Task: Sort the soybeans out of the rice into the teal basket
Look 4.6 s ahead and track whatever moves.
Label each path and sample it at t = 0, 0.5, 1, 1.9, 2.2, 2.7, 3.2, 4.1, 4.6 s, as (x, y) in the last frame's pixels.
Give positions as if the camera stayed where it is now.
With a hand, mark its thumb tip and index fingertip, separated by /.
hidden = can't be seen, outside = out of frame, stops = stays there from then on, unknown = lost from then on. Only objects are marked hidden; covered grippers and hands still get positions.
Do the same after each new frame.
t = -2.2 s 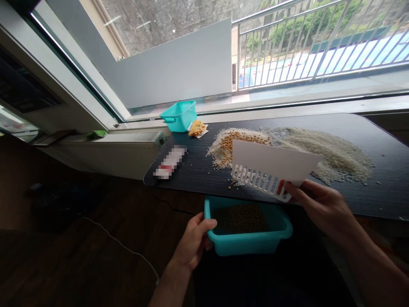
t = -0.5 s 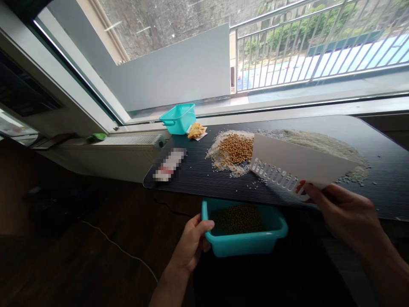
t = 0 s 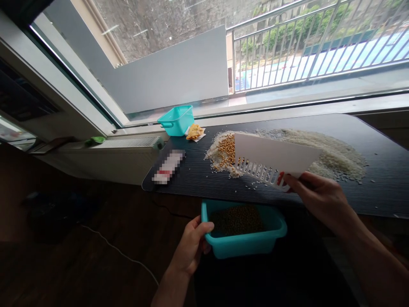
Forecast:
teal basket with green beans: (243, 229) (245, 230) (247, 230) (244, 227) (242, 226) (242, 226) (242, 226) (236, 225) (247, 232)
white slotted plastic scraper: (272, 160) (268, 164) (264, 167) (254, 164) (261, 165) (265, 171) (261, 179) (256, 173) (298, 165)
right hand: (280, 174)/(279, 180) (280, 178)/(279, 185) (274, 181)/(274, 188) (266, 176)/(266, 184) (273, 179)/(273, 185) (278, 189)/(275, 187) (274, 201)/(270, 198) (264, 193)/(261, 197) (308, 183)/(305, 191)

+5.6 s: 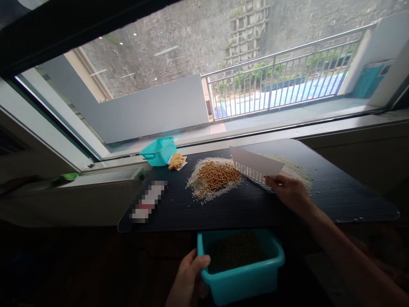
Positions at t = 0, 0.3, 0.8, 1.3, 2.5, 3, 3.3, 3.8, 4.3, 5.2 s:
white slotted plastic scraper: (256, 167) (253, 168) (243, 175) (219, 170) (207, 174) (211, 178) (212, 180) (234, 179) (263, 182) (262, 194)
pile of soybeans mixed with rice: (215, 177) (215, 177) (211, 179) (210, 182) (212, 184) (211, 186) (210, 187) (203, 189) stops
right hand: (266, 177)/(266, 184) (264, 178)/(262, 184) (255, 185)/(255, 191) (232, 175)/(234, 181) (217, 174)/(220, 174) (222, 181)/(226, 184) (223, 181)/(226, 182) (246, 185)/(247, 185) (273, 199)/(280, 205) (272, 213)/(277, 214)

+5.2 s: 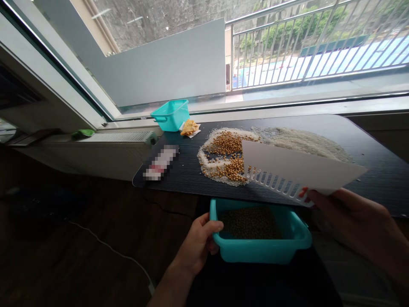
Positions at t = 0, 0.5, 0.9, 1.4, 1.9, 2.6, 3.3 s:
white slotted plastic scraper: (294, 172) (289, 174) (293, 180) (273, 172) (299, 178) (284, 176) (285, 177)
right hand: (306, 194)/(307, 196) (301, 196)/(300, 196) (307, 202)/(304, 202) (287, 190)/(286, 194) (308, 203)/(304, 200) (296, 199)/(292, 196) (295, 201)/(291, 198)

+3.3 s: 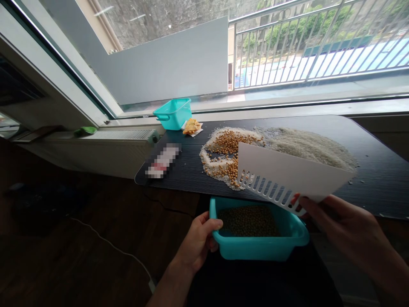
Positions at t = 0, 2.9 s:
teal basket with green beans: (258, 229) (217, 222)
left hand: (225, 220)/(217, 223) (187, 224)/(190, 223)
right hand: (296, 201)/(293, 198) (164, 125)/(168, 122)

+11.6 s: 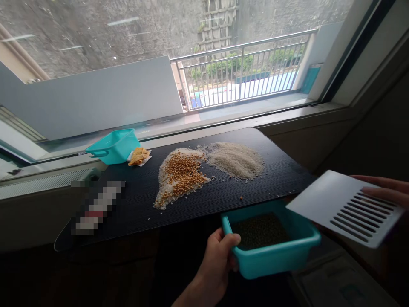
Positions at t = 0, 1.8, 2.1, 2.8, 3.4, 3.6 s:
teal basket with green beans: (270, 237) (232, 242) (233, 244) (227, 244) (222, 245) (218, 245)
white slotted plastic scraper: (348, 207) (274, 178) (270, 174) (258, 165) (245, 186) (241, 160)
left hand: (240, 234)/(233, 236) (208, 239)/(202, 248) (206, 243)/(201, 250) (200, 241)/(197, 248) (195, 243)/(193, 249) (191, 243)/(188, 251)
right hand: (357, 183)/(352, 178) (287, 183)/(294, 182) unknown

